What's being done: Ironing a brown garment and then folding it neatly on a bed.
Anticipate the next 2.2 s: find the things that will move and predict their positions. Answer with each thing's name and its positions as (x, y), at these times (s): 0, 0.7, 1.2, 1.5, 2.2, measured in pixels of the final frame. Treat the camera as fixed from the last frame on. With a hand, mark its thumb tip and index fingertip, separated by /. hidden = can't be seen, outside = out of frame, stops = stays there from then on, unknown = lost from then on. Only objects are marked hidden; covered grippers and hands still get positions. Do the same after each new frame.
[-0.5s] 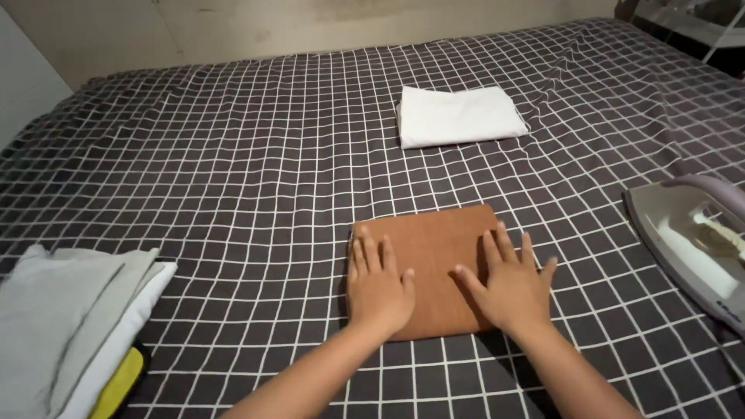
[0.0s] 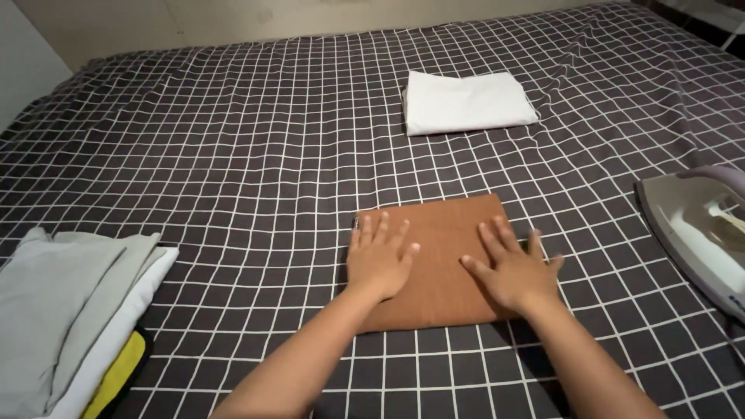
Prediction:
left hand: (415, 249)/(406, 222) (378, 258)/(363, 227) (375, 265)/(369, 234) (371, 258)/(366, 230) (363, 258)/(366, 224)
right hand: (465, 261)/(482, 224) (472, 258)/(501, 226) (481, 257)/(508, 226) (478, 258)/(505, 224) (476, 282)/(495, 226)

